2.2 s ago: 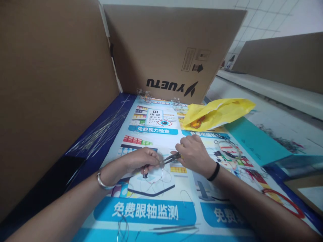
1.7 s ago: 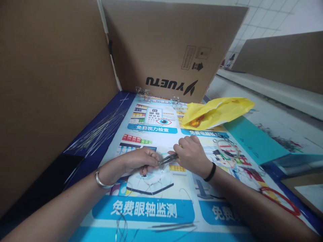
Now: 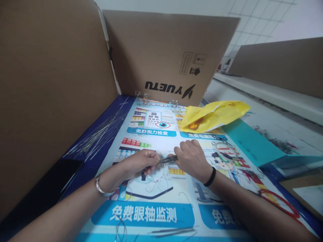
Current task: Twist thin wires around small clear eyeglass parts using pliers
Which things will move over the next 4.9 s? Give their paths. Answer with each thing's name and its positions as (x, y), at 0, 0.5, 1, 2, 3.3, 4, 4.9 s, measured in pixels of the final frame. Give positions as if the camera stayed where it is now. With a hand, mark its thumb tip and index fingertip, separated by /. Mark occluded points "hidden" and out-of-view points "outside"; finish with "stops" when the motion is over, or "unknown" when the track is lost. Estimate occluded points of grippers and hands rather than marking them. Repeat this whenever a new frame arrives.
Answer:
needle-nose pliers: (171, 159) (172, 156) (172, 156) (178, 150) (179, 151) (173, 157) (172, 158)
looped thin wire piece: (158, 174) (159, 169) (160, 167) (159, 158) (162, 161) (162, 168) (161, 169)
left hand: (162, 161)/(158, 165) (162, 159)/(158, 161) (162, 160)/(158, 162) (158, 151)/(155, 156) (160, 153)/(156, 157) (162, 158)/(158, 163) (163, 162)/(159, 165)
right hand: (172, 154)/(179, 154) (174, 153)/(179, 153) (175, 154)/(179, 153) (178, 147)/(183, 148) (181, 146)/(186, 146) (177, 150)/(182, 151) (175, 154)/(180, 153)

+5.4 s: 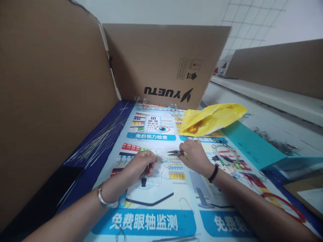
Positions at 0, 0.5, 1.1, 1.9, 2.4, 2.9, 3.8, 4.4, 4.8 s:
needle-nose pliers: (179, 153) (176, 156) (178, 154) (175, 157) (177, 158) (176, 159) (176, 158) (174, 157) (173, 157)
looped thin wire piece: (159, 165) (159, 165) (161, 166) (160, 170) (160, 170) (159, 170) (161, 171) (162, 169) (162, 168)
left hand: (159, 156)/(154, 164) (158, 155)/(155, 165) (161, 159)/(157, 163) (158, 164)/(156, 167) (157, 163)/(157, 166) (157, 162)/(156, 167) (162, 162)/(157, 165) stops
right hand: (180, 153)/(182, 152) (180, 157)/(181, 153) (180, 150)/(185, 151) (179, 150)/(185, 152) (185, 156)/(186, 157) (184, 158)/(185, 158) (181, 155)/(184, 154) stops

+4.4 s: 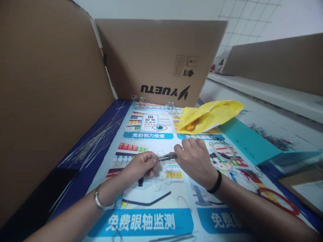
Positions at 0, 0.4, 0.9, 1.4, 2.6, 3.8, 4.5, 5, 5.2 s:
looped thin wire piece: (159, 168) (159, 167) (159, 168) (158, 168) (158, 168) (154, 161) (157, 164) stops
left hand: (159, 160)/(157, 162) (159, 162)/(156, 164) (159, 161)/(156, 163) (159, 161)/(156, 164) (159, 161)/(155, 164) (154, 154)/(151, 157) (156, 157)/(153, 160) stops

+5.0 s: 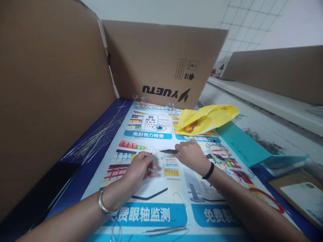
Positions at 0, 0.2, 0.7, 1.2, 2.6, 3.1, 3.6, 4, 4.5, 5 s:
needle-nose pliers: (172, 151) (172, 152) (171, 153) (171, 153) (170, 153) (171, 154) (169, 158) stops
looped thin wire piece: (156, 161) (157, 162) (157, 162) (158, 163) (159, 163) (157, 162) (156, 168) (154, 173) stops
left hand: (155, 157)/(152, 159) (155, 157)/(152, 159) (155, 155)/(152, 159) (156, 157)/(152, 159) (159, 158)/(157, 159) (157, 152)/(154, 151) (157, 162)/(152, 161) (159, 165)/(153, 162) (160, 162)/(156, 163) (157, 165)/(155, 166)
right hand: (176, 152)/(179, 153) (175, 153)/(178, 153) (175, 153)/(177, 153) (171, 154)/(175, 154) (169, 154)/(174, 155) (172, 155)/(175, 155) (172, 159)/(174, 158) (171, 161)/(173, 159) (172, 158)/(175, 157) (173, 158)/(175, 156)

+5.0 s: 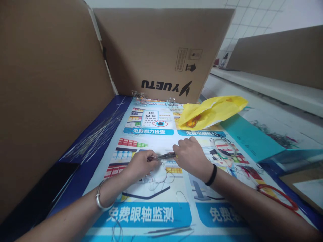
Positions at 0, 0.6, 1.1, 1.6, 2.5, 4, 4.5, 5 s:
looped thin wire piece: (157, 171) (158, 169) (157, 169) (157, 168) (157, 168) stops
left hand: (158, 162)/(156, 163) (157, 164)/(157, 165) (160, 159)/(157, 160) (161, 160)/(156, 163) (159, 161)/(154, 158) (153, 153)/(153, 155) stops

